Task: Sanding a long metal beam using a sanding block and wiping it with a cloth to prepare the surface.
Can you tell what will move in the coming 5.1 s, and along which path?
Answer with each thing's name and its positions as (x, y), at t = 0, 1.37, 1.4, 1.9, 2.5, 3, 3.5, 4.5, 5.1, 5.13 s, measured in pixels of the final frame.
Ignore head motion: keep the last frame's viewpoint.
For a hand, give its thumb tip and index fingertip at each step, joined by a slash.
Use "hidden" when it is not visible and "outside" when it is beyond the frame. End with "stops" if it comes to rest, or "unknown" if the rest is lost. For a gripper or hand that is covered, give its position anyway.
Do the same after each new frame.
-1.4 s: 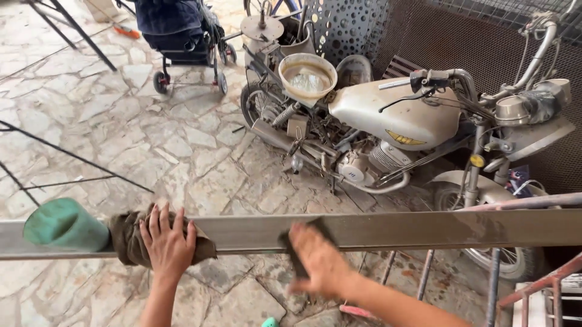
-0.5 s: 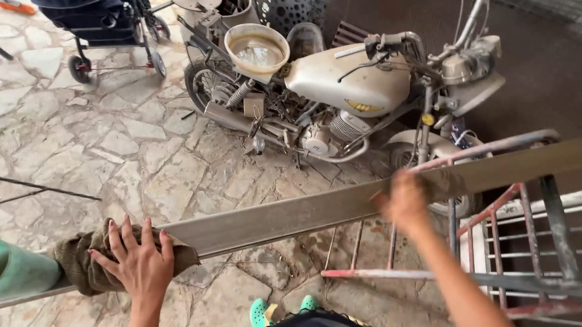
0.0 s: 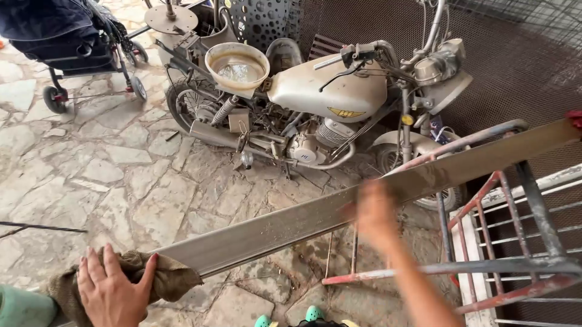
dark sandpaper sheet: (375, 202) (421, 190) (421, 190) (285, 225) (384, 198) (367, 205) (340, 214) (382, 220) (322, 221) (307, 231)
olive-brown cloth rag: (123, 282) (447, 234) (444, 235) (472, 152) (468, 155) (468, 154) (471, 153) (466, 152) stops
left hand: (154, 259)/(104, 246) (469, 236)/(457, 206) (468, 230)/(456, 201) (335, 212)/(285, 210) (431, 207)/(386, 178) (415, 199)/(379, 185) (378, 218)/(341, 190) (434, 230)/(381, 200) (379, 214)/(323, 201) (372, 213)/(316, 204)
right hand: (369, 205)/(363, 187) (399, 233)/(403, 217) (416, 223)/(420, 210) (472, 126)/(480, 136) (473, 125)/(473, 139) (468, 130)/(479, 138) (475, 133)/(489, 140) (470, 131)/(484, 138) stops

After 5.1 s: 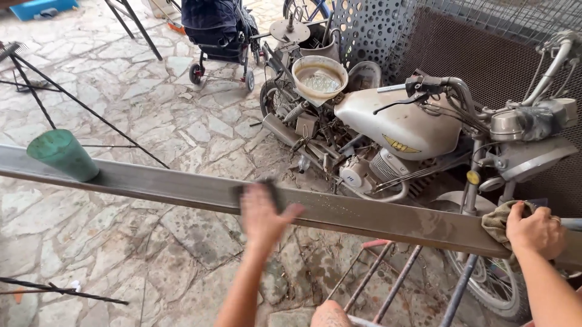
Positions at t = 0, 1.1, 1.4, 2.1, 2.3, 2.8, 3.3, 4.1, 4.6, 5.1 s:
dark sandpaper sheet: (259, 203) (356, 231) (294, 201) (250, 192) (308, 196) (324, 207) (357, 219) (268, 196) (380, 224) (327, 224)
left hand: (320, 213)/(277, 184) (399, 269)/(366, 212) (340, 218)/(302, 182) (282, 188)/(259, 168) (354, 201)/(331, 182) (367, 208)/(333, 177) (400, 225)/(369, 188) (299, 190)/(292, 189) (425, 235)/(394, 193) (364, 229)/(335, 189)

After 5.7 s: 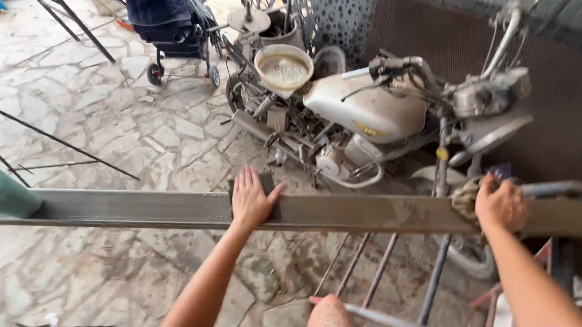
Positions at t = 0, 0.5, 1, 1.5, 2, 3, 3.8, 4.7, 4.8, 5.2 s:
dark sandpaper sheet: (252, 196) (316, 205) (331, 233) (302, 220) (251, 206) (292, 205) (259, 220) (217, 220) (255, 217) (213, 220)
left hand: (284, 186)/(251, 166) (363, 216)/(322, 176) (377, 239)/(341, 197) (344, 223)/(312, 187) (284, 192)/(246, 175) (336, 221)/(298, 183) (306, 222)/(270, 190) (266, 209)/(220, 190) (302, 208)/(280, 205) (267, 207)/(224, 190)
right hand: (490, 174)/(503, 187) (488, 172)/(501, 188) (488, 173)/(498, 187) (488, 168)/(497, 181) (489, 170)/(502, 188) (488, 166)/(498, 183) (484, 167)/(492, 180) (486, 169)/(496, 183) (486, 172)/(495, 187) (486, 166)/(499, 182)

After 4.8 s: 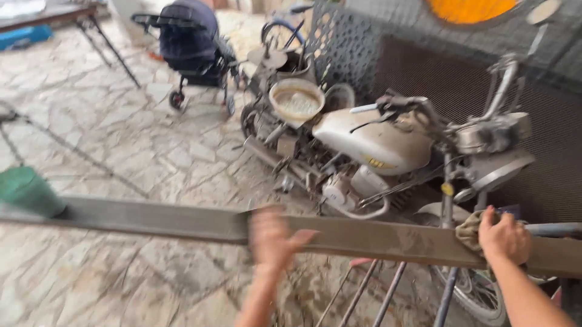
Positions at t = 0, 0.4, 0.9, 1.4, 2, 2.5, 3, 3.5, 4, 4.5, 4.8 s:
dark sandpaper sheet: (266, 234) (226, 234) (293, 236) (326, 249) (262, 235) (281, 236) (341, 238) (345, 247) (293, 238) (296, 224) (305, 236)
left hand: (312, 229)/(290, 225) (278, 225)/(238, 206) (342, 236)/(306, 200) (378, 273)/(342, 223) (307, 232)/(267, 205) (331, 238)/(290, 206) (396, 258)/(356, 216) (398, 268)/(361, 223) (338, 242)/(299, 211) (347, 221)/(305, 193) (353, 234)/(309, 208)

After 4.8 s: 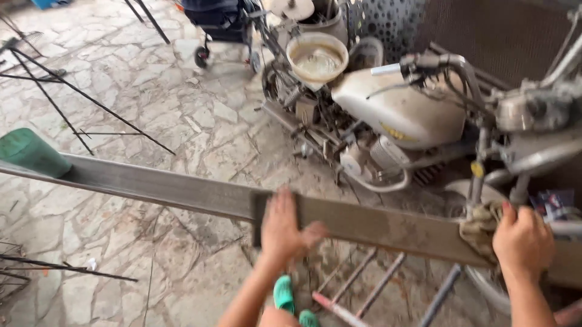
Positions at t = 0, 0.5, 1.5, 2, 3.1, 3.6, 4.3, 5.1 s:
dark sandpaper sheet: (276, 218) (302, 208) (305, 232) (283, 219) (347, 226) (360, 240) (288, 207) (367, 224)
left hand: (327, 222)/(286, 188) (360, 218)/(315, 176) (342, 262)/(317, 209) (334, 242)/(299, 197) (398, 267)/(367, 206) (411, 286)/(380, 217) (344, 221)/(302, 179) (410, 262)/(377, 200)
right hand: (507, 205)/(518, 219) (506, 203)/(515, 212) (504, 203)/(513, 214) (505, 204)/(513, 215) (500, 205)/(507, 211) (500, 205)/(505, 214) (503, 202)/(508, 217) (504, 202)/(510, 216)

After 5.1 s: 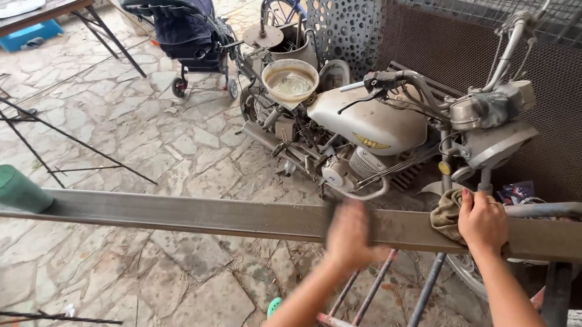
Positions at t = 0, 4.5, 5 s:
dark sandpaper sheet: (349, 223) (278, 205) (287, 204)
left hand: (390, 252)/(355, 200) (314, 212)/(294, 192) (327, 200)/(297, 175)

